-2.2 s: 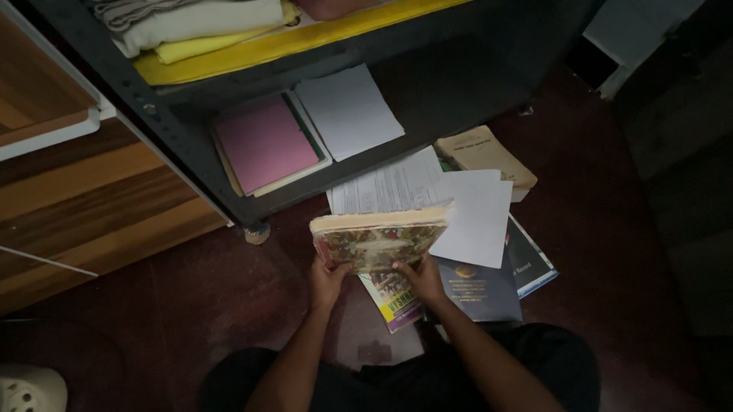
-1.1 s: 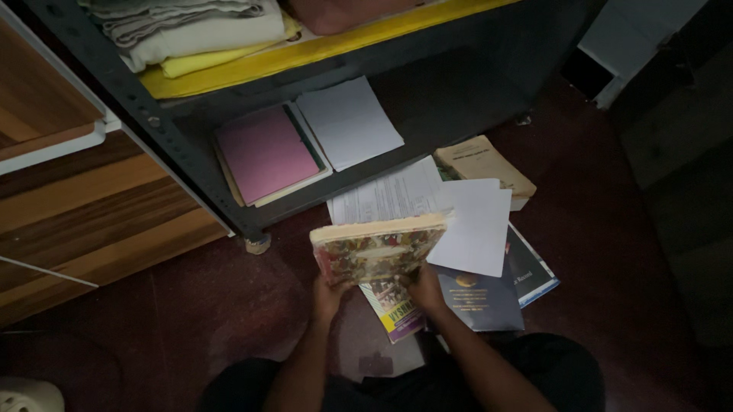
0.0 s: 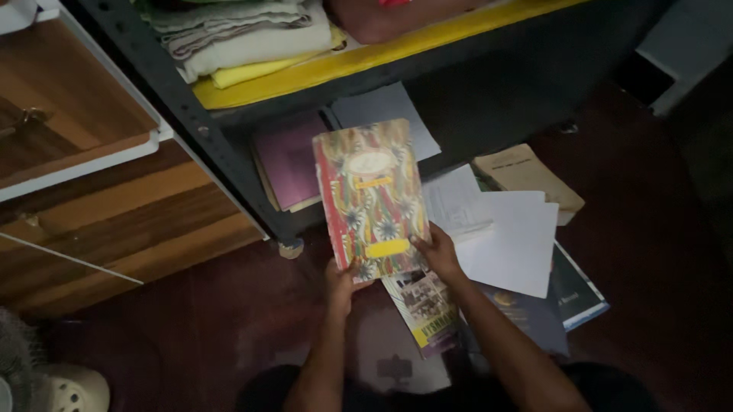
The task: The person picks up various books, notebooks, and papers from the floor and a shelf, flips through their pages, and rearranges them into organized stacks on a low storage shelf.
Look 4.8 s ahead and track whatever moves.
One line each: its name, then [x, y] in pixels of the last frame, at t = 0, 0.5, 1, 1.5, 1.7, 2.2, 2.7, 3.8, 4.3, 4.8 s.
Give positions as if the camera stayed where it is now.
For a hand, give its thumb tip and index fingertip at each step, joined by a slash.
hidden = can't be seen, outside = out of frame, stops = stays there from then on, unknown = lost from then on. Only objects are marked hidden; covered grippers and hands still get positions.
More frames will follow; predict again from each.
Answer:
floral patterned notebook stack: [372, 201] [350, 198] [313, 166] [299, 154] [306, 152] stops
bundle of white printed papers: [475, 223] [475, 223] [475, 223] [475, 223] [475, 223] [475, 223] [434, 213] [423, 250] [401, 254] [399, 258]
left hand: [356, 259]/[354, 254] [330, 233]/[334, 231] [314, 214]/[292, 218] [316, 210]/[300, 213] [313, 206]/[304, 207] [355, 237]/[333, 234] [382, 252]/[367, 240] [368, 263]/[368, 265] [361, 267]/[359, 261] [356, 267]/[350, 267]
right hand: [413, 238]/[415, 223] [375, 235]/[372, 236] [334, 199]/[329, 206] [309, 182]/[313, 199] [317, 189]/[321, 203] [409, 250]/[407, 249] [409, 251]/[414, 236] [410, 317]/[388, 282] [485, 242]/[507, 233] [498, 252]/[525, 243]

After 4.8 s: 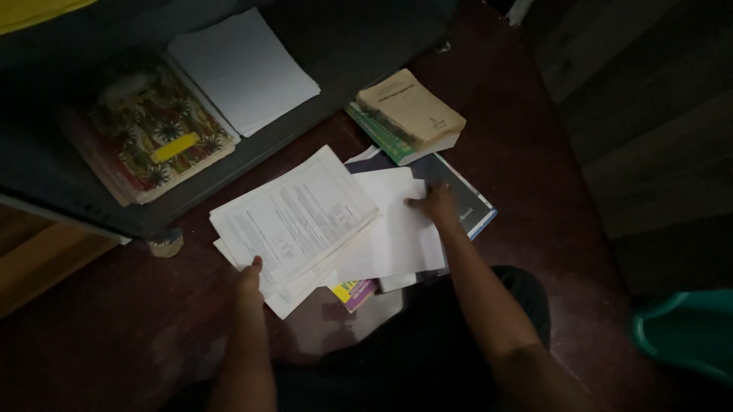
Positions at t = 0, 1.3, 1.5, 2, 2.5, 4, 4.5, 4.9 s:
bundle of white printed papers: [309, 227] [291, 227] [302, 239] [305, 232] [309, 228] [278, 233] [307, 221] [300, 226]
left hand: [259, 255]/[253, 256] [237, 259]/[237, 256] [229, 261]/[246, 248] [258, 258]/[258, 260] [259, 261]/[258, 258] [220, 256]/[199, 253] [241, 256]/[235, 251] [239, 255]/[231, 252]
right hand: [405, 203]/[427, 188] [360, 214]/[355, 221] [375, 216]/[369, 229] [374, 217]/[373, 206] [378, 200]/[376, 193] [336, 241]/[338, 236] [346, 236]/[345, 230] [345, 243]/[349, 236]

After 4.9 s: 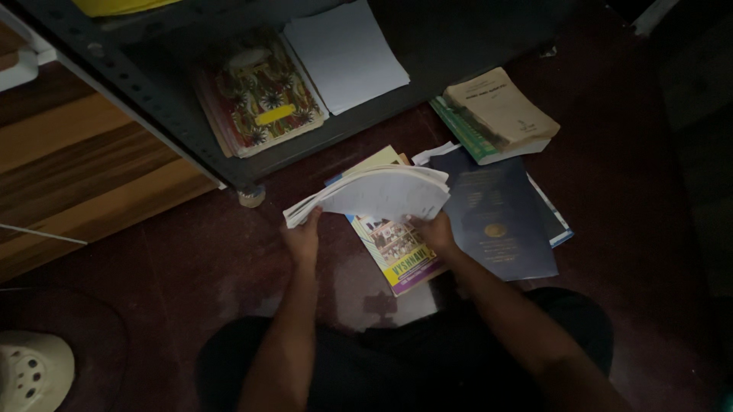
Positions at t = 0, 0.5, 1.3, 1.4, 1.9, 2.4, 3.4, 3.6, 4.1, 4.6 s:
bundle of white printed papers: [372, 192] [363, 189] [360, 207] [360, 211] [378, 212] [391, 186] [397, 190] [367, 199] [285, 245] [287, 215]
left hand: [317, 207]/[311, 203] [310, 205]/[303, 226] [309, 204]/[291, 211] [313, 210]/[301, 215] [323, 205]/[323, 203] [347, 208]/[344, 202] [356, 207]/[348, 203] [326, 193]/[323, 195] [304, 196]/[334, 200] [270, 202]/[307, 194]
right hand: [410, 216]/[413, 211] [416, 212]/[416, 210] [405, 218]/[403, 215] [409, 217]/[411, 213] [433, 205]/[429, 201] [414, 210]/[422, 193] [423, 206]/[427, 195] [413, 220]/[415, 199] [363, 266]/[355, 271] [360, 260]/[358, 245]

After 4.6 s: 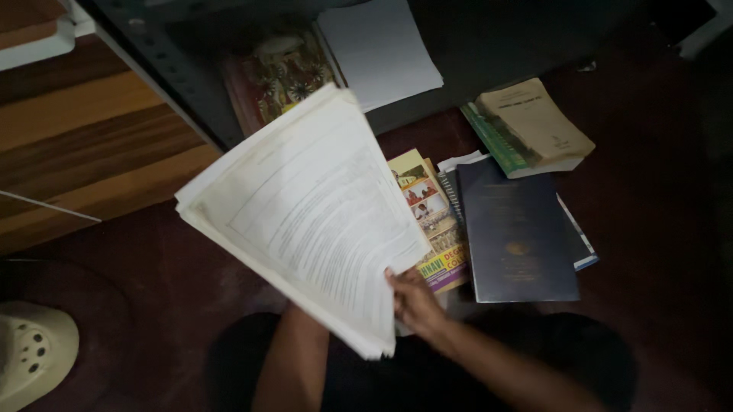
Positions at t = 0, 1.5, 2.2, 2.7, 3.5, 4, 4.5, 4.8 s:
bundle of white printed papers: [315, 217] [377, 55] [362, 38] [389, 49] stops
old tan paperback book: [535, 124] [535, 124] [535, 124] [535, 124] [535, 124] [530, 109] [512, 143] [486, 181]
left hand: [299, 203]/[335, 197] [324, 166]/[337, 154] [346, 158]/[352, 150] [335, 160]/[354, 153] [380, 193]/[384, 195] [393, 194]/[395, 192] [405, 205]/[403, 204] [409, 225]/[406, 219]
right hand: [384, 272]/[381, 255] [403, 104]/[407, 103] [387, 87]/[386, 102] [417, 150]/[414, 153] [522, 159]/[505, 165] [523, 147]/[512, 155] [486, 182]/[471, 184] [446, 231]/[434, 235]

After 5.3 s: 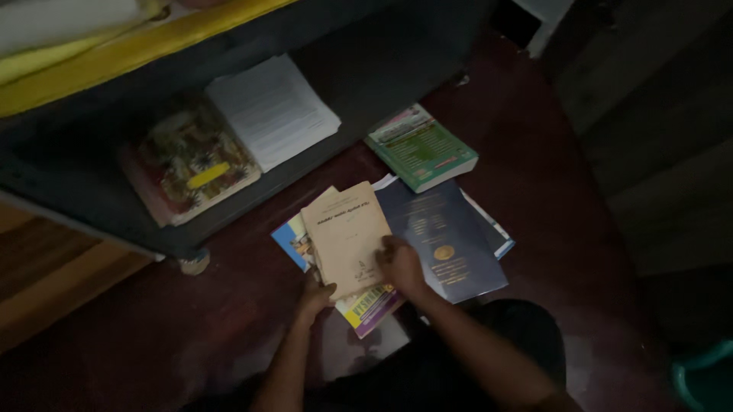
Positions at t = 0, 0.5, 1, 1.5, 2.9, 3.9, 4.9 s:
old tan paperback book: [349, 238] [344, 256] [331, 254] [327, 252] [331, 251] [333, 247] [330, 204]
left hand: [334, 286]/[320, 265] [330, 276]/[327, 275] [335, 267]/[328, 258] [323, 274]/[324, 276] [316, 264]/[320, 264] [310, 270]/[317, 276] [314, 230]/[307, 225]
right hand: [378, 253]/[385, 240] [374, 271]/[386, 248] [357, 287]/[349, 265] [340, 292]/[339, 268] [349, 281]/[338, 265] [374, 246]/[384, 239] [380, 225]/[350, 243]

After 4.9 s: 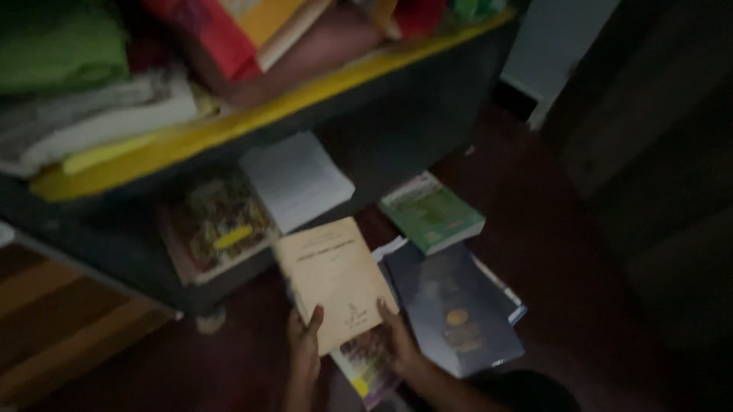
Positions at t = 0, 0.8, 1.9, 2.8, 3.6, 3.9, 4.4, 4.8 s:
old tan paperback book: [336, 282] [384, 205] [386, 181] [361, 147] [356, 150] stops
left hand: [320, 305]/[314, 299] [393, 286]/[367, 265] [358, 229]/[344, 189] [325, 217]/[337, 186] [344, 220]/[344, 189] [421, 269]/[407, 243] [431, 282]/[414, 260] [432, 281]/[415, 256]
right hand: [383, 301]/[355, 318] [402, 217]/[399, 216] [384, 223]/[383, 201] [354, 183]/[358, 163] [444, 235]/[451, 230] [450, 242]/[446, 249] [436, 234]/[436, 243] [450, 224]/[449, 229]

